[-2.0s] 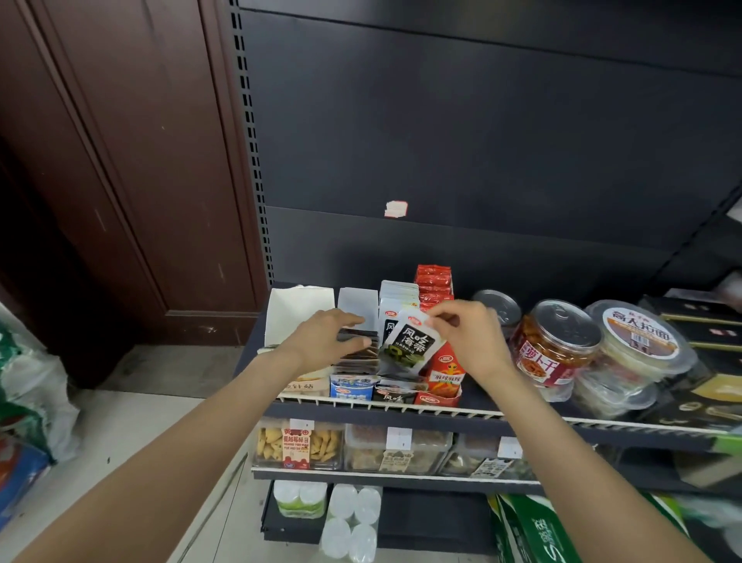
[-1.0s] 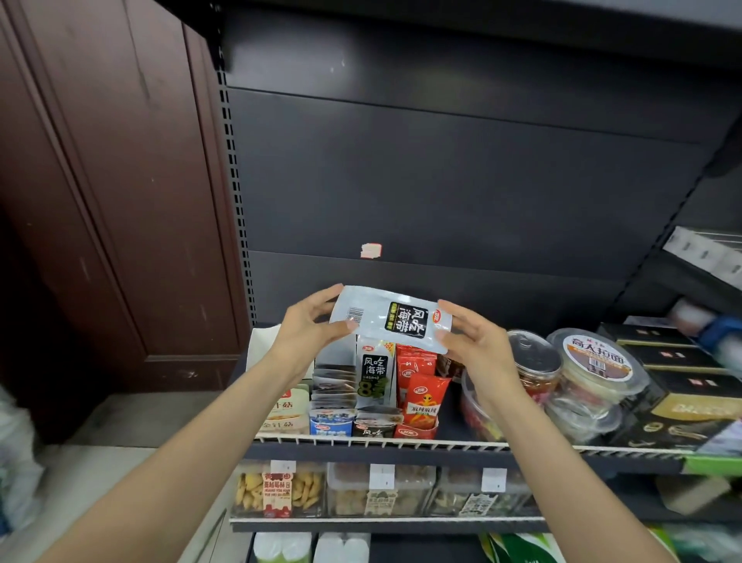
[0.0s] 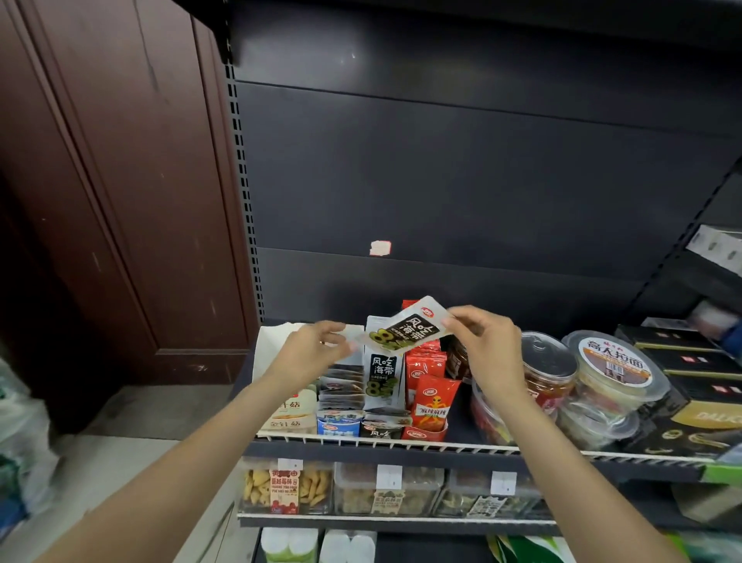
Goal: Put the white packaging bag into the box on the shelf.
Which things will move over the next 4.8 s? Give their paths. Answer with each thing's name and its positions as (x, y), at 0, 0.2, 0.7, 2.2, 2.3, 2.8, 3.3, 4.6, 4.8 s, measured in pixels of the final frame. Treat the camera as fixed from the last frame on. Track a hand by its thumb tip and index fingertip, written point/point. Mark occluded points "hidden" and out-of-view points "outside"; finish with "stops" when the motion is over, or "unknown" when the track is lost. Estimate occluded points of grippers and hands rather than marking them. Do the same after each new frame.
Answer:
white seaweed snack packet: (409, 329) (405, 346) (377, 376) (334, 364) (334, 364) (334, 364) (334, 364) hidden hidden
white seaweed snack packet: hidden hidden hidden (389, 365) (387, 355) (379, 342) (374, 346) (376, 371) (374, 370)
left hand: (356, 345)/(345, 328) (353, 390)/(349, 347) (346, 404)/(348, 358) (357, 352)/(355, 338) (351, 329)/(357, 337) (345, 343)/(354, 309) (333, 346)/(347, 302) (331, 409)/(350, 367) (332, 410)/(350, 362)
right hand: (445, 319)/(438, 314) (434, 329)/(429, 324) (395, 353)/(388, 352) (431, 349)/(419, 342) (430, 345)/(417, 340) (435, 363)/(430, 346) (416, 382)/(419, 344) (391, 351)/(382, 347) (395, 355)/(388, 336)

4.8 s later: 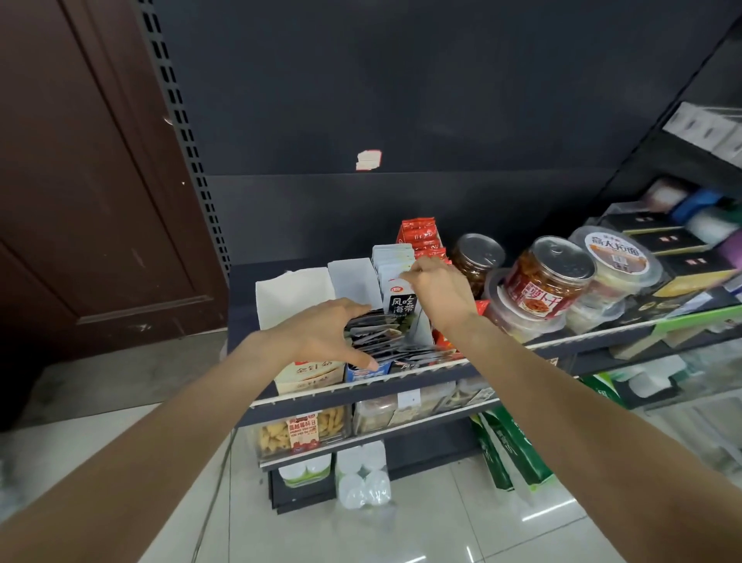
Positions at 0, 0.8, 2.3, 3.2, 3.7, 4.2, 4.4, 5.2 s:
white seaweed snack packet: hidden (411, 360) (453, 287) (440, 283) (463, 289) (418, 304) (413, 307) (411, 313)
left hand: (380, 363)/(376, 304) (380, 360)/(373, 309) (395, 272)/(402, 283) (382, 284)/(390, 241) (391, 338)/(368, 285) (387, 353)/(373, 301) (385, 352)/(373, 304) (386, 353)/(377, 306)
right hand: (422, 287)/(407, 266) (421, 350)/(423, 354) (518, 275)/(511, 271) (507, 291)/(501, 260) (502, 269)/(495, 267) (428, 271)/(420, 276) (432, 280)/(425, 293) (431, 310)/(418, 295)

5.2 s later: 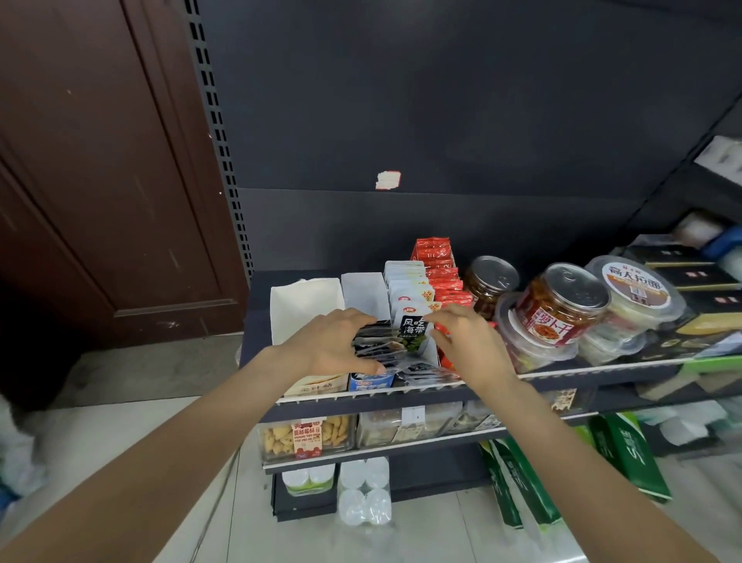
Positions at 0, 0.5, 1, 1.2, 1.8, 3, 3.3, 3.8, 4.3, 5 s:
white seaweed snack packet: hidden (410, 364) (440, 343) (450, 327) (461, 292) (450, 323) (432, 320) (413, 327) (412, 325) (411, 321)
left hand: (386, 364)/(382, 319) (385, 367)/(381, 324) (388, 344)/(379, 314) (393, 301)/(395, 292) (399, 297)/(410, 254) (391, 357)/(374, 299) (382, 374)/(373, 310) (381, 367)/(377, 312) (385, 369)/(381, 311) (390, 369)/(397, 325)
right hand: (434, 326)/(424, 311) (447, 362)/(423, 356) (466, 321)/(463, 318) (493, 306)/(489, 308) (531, 301)/(518, 284) (486, 296)/(481, 295) (459, 291)/(445, 286) (428, 298)/(415, 295) (435, 317)/(420, 279) (422, 362)/(419, 358)

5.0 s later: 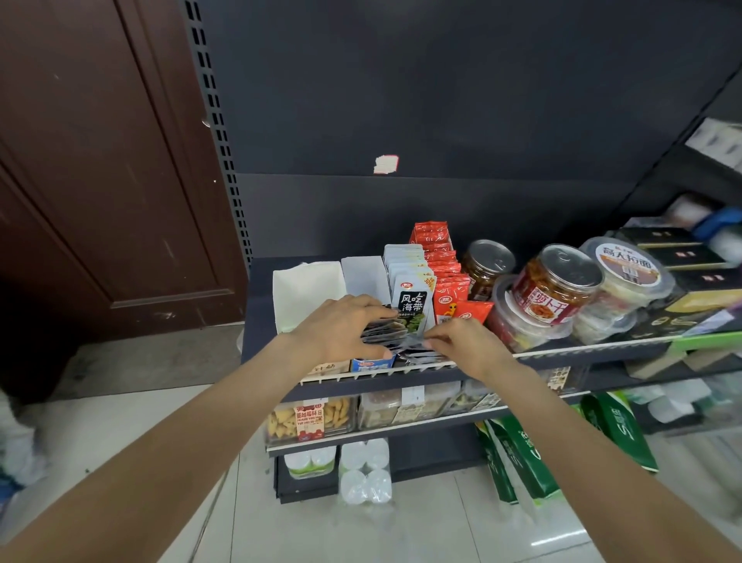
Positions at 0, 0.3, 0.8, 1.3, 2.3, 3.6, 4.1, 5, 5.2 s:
white seaweed snack packet: (408, 342) (412, 342) (418, 323) (419, 305) (422, 307) (414, 307) (414, 307) hidden hidden
white seaweed snack packet: hidden hidden hidden (419, 333) (443, 343) (413, 246) (399, 263) (418, 294) (425, 294)
left hand: (392, 348)/(398, 306) (391, 347)/(397, 306) (390, 343)/(396, 304) (423, 343)/(424, 326) (421, 337)/(420, 338) (351, 226)/(358, 233) (352, 281)/(354, 226) (387, 264)/(394, 269) (401, 268)/(414, 256)
right hand: (423, 341)/(420, 337) (429, 349)/(424, 335) (449, 308)/(431, 308) (436, 279)/(425, 276) (435, 280)/(429, 276) (451, 263)/(444, 270) (453, 287)/(462, 235) (479, 305)/(473, 288) (473, 310)/(464, 283)

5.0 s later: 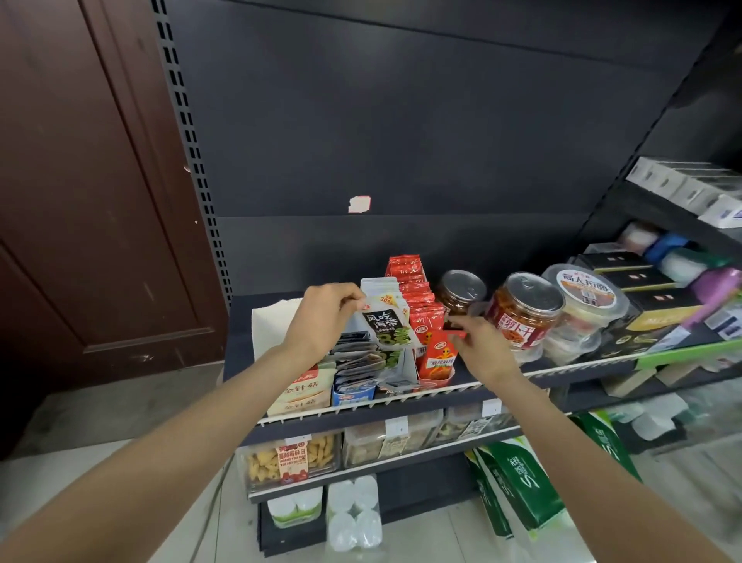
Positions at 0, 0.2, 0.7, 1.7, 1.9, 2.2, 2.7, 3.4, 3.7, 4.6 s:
white seaweed snack packet: (388, 326) (397, 326) (401, 339) (387, 345) (387, 345) (387, 345) (387, 345) (387, 345) (387, 345) hidden
white seaweed snack packet: hidden hidden hidden (397, 382) (397, 375) (429, 334) (408, 306) (399, 319) (424, 315) (388, 342)
left hand: (360, 298)/(368, 302) (375, 301)/(388, 289) (386, 314)/(405, 302) (367, 380)/(369, 334) (365, 382)/(367, 336) (361, 337)/(365, 317) (351, 304)/(357, 298) (342, 324)/(349, 293) (362, 336)/(354, 313) (351, 344)/(342, 323)
right hand: (450, 334)/(445, 318) (446, 338)/(437, 312) (446, 330)/(437, 307) (414, 392)/(404, 375) (424, 365)/(419, 368) (469, 308)/(459, 304) (466, 311)/(458, 297) (455, 325)/(452, 304) (468, 303)/(463, 301) (411, 318)/(392, 295)

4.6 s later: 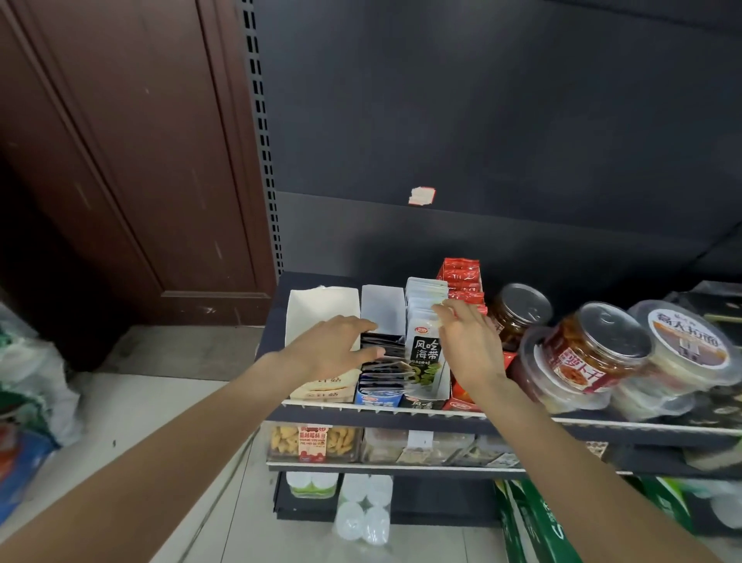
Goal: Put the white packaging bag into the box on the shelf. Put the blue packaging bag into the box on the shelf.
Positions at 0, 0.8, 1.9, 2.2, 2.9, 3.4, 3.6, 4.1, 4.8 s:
blue konjac snack packet: hidden (385, 315) (366, 298) (368, 301) (370, 290) (381, 291) (383, 291) (381, 309) (381, 308)
left hand: (382, 347)/(378, 322) (375, 296)/(385, 299) (314, 286)/(326, 257) (308, 292)/(317, 262) (341, 249)/(345, 257) (358, 244)/(363, 249) (363, 246)/(367, 248) (361, 275)/(383, 265) (368, 289)/(375, 264)
right hand: (454, 331)/(438, 301) (439, 333)/(432, 302) (421, 312)/(437, 272) (423, 315)/(441, 276) (433, 300)/(427, 296) (422, 306)/(419, 276) (422, 305)/(420, 273) (420, 305)/(420, 273) (416, 295)/(408, 272)

